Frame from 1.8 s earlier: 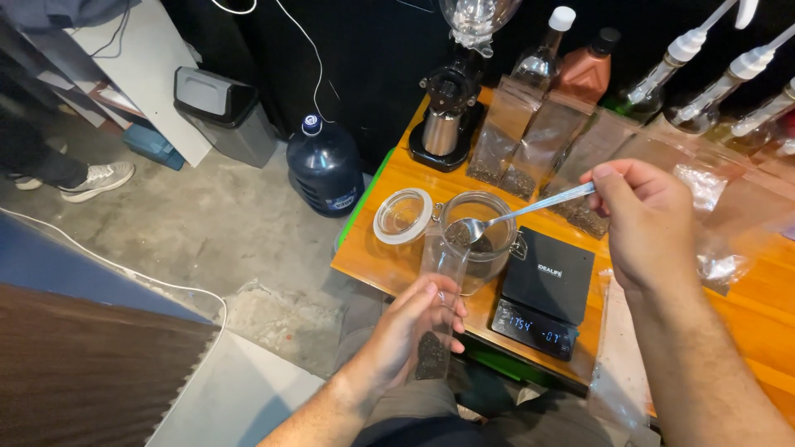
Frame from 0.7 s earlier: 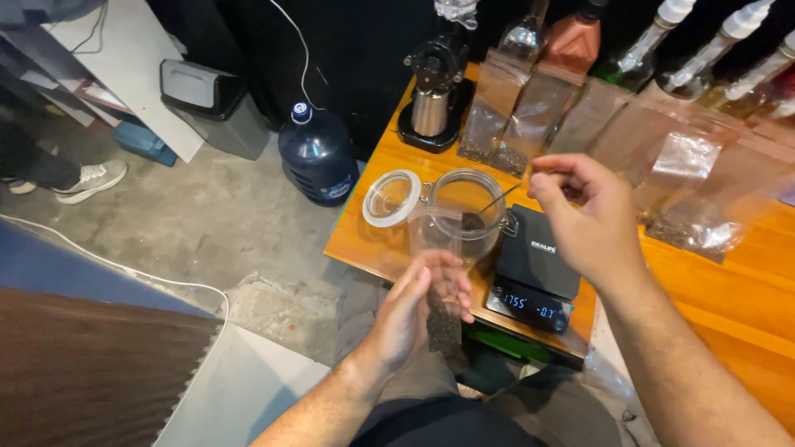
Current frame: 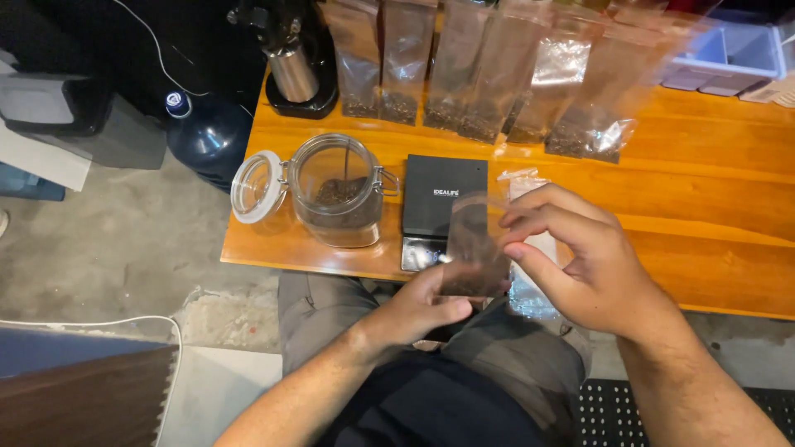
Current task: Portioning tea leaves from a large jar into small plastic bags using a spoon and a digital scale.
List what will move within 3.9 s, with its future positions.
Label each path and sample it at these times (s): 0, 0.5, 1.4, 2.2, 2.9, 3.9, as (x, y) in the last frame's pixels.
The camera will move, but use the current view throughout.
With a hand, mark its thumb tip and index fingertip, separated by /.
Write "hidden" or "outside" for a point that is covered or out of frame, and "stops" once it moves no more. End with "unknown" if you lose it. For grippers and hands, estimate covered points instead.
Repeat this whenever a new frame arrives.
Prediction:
small clear plastic bag with tea leaves: (476, 248) (476, 243) (488, 182) (476, 192) (476, 192) (482, 180)
left hand: (470, 303)/(496, 270) (478, 301)/(483, 287) (346, 333)/(345, 305) (342, 315)/(347, 296) (333, 309)/(345, 297) outside/(538, 404)
right hand: (505, 247)/(504, 247) (484, 254)/(485, 256) (541, 190)/(544, 191) (624, 229)/(628, 225) (626, 227)/(626, 225) (513, 200)/(509, 183)

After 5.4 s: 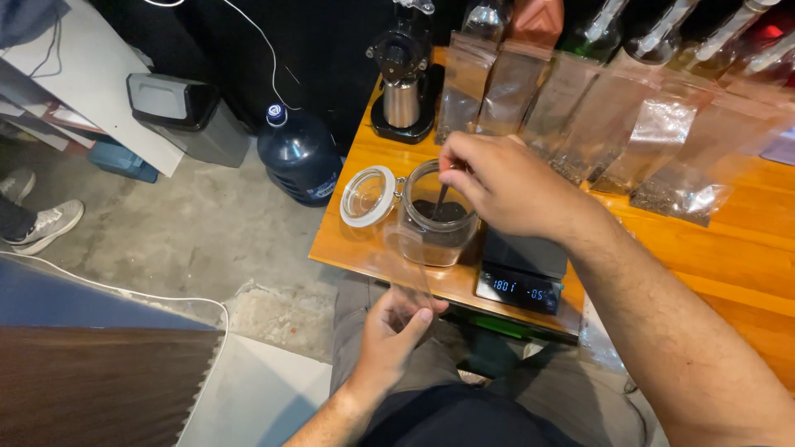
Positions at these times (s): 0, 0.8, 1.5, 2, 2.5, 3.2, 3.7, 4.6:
long metal spoon: (443, 192) (646, 295) (679, 382) (664, 381) (660, 375) (657, 348) (620, 326) (506, 183)
small clear plastic bag with tea leaves: (406, 276) (508, 309) (572, 380) (570, 387) (564, 381) (565, 365) (541, 344) (439, 312)
left hand: (428, 310)/(415, 319) (521, 339)/(524, 330) (574, 404)/(581, 409) (580, 406)/(576, 412) (571, 399)/(570, 405) (557, 379)/(565, 395) (541, 353)/(562, 364) (435, 330)/(461, 322)
right hand: (446, 176)/(452, 178) (746, 283)/(695, 288) (695, 391)/(686, 400) (700, 384)/(677, 404) (696, 376)/(667, 386) (717, 354)/(677, 354) (711, 289)/(665, 296) (583, 143)/(556, 158)

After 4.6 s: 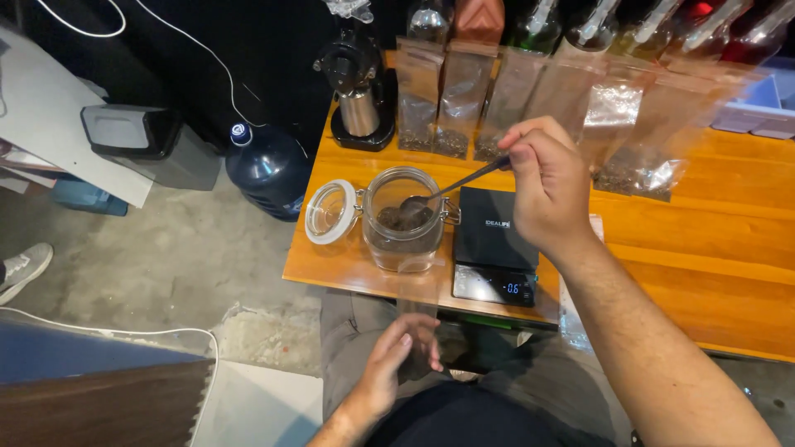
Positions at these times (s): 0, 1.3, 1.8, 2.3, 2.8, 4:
long metal spoon: (460, 184) (500, 295) (502, 294) (523, 265) (528, 180) (516, 179)
small clear plastic bag with tea leaves: (417, 317) (483, 312) (484, 312) (469, 317) (437, 319) (434, 312)
left hand: (410, 337)/(437, 325) (462, 333)/(491, 336) (462, 335)/(484, 332) (453, 331)/(484, 330) (424, 332)/(457, 325) (417, 324)/(454, 318)
right hand: (524, 138)/(503, 155) (512, 266)/(511, 286) (518, 255)/(516, 283) (567, 208)/(550, 230) (609, 133)/(581, 153) (614, 146)/(582, 167)

